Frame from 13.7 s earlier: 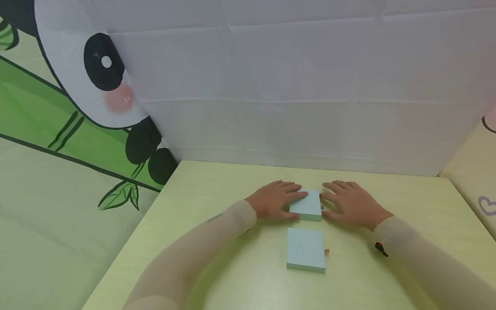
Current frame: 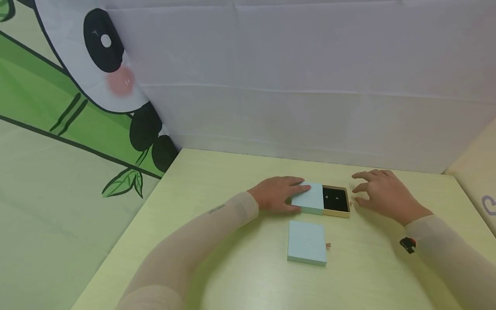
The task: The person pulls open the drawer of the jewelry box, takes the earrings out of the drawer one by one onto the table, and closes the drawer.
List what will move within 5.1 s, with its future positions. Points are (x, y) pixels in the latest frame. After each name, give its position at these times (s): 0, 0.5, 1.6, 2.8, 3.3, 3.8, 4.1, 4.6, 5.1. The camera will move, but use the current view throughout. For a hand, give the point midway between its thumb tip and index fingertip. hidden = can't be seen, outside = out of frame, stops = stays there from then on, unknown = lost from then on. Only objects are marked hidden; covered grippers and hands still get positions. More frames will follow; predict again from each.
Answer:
small stud earring: (337, 198) (337, 198) (337, 198) (337, 197) (337, 198) (337, 197) (338, 195) (340, 192) (344, 189)
right hand: (347, 198) (341, 196) (330, 202) (330, 201) (330, 202) (332, 199) (332, 196) (335, 193) (338, 190)

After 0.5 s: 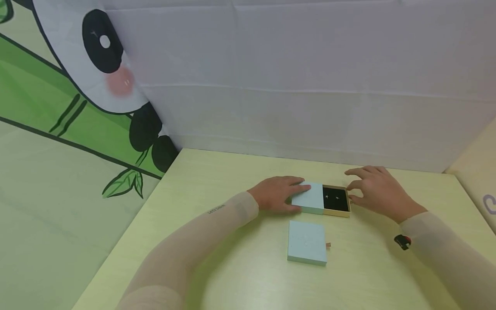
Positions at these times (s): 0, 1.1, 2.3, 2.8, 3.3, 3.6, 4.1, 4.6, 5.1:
small stud earring: (337, 198) (337, 198) (337, 197) (337, 197) (337, 196) (337, 195) (340, 192) (343, 189) (350, 190)
right hand: (341, 196) (331, 201) (330, 201) (330, 201) (332, 199) (332, 196) (335, 192) (338, 190) (344, 190)

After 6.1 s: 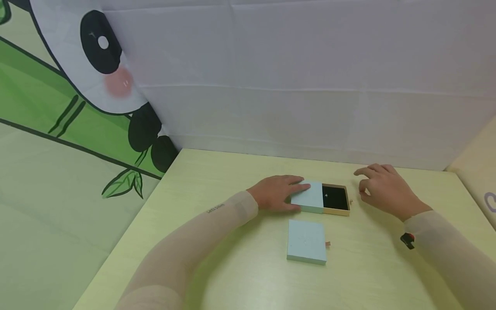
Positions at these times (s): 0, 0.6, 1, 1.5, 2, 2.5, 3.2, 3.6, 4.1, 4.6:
right hand: (355, 195) (360, 199) (360, 201) (359, 200) (359, 199) (349, 194) (336, 194) (329, 194) (322, 194) (320, 195)

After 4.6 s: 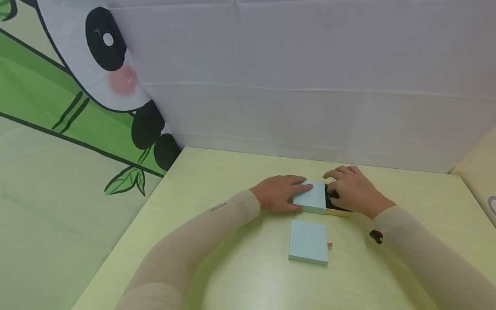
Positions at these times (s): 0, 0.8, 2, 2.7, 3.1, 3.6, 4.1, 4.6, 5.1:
small stud earring: (329, 195) (328, 197) (331, 194) (339, 192) (345, 191) (350, 190) (360, 190) (369, 192) (375, 197)
right hand: (323, 197) (323, 198) (326, 195) (334, 194) (339, 192) (344, 192) (355, 191) (362, 194) (367, 200)

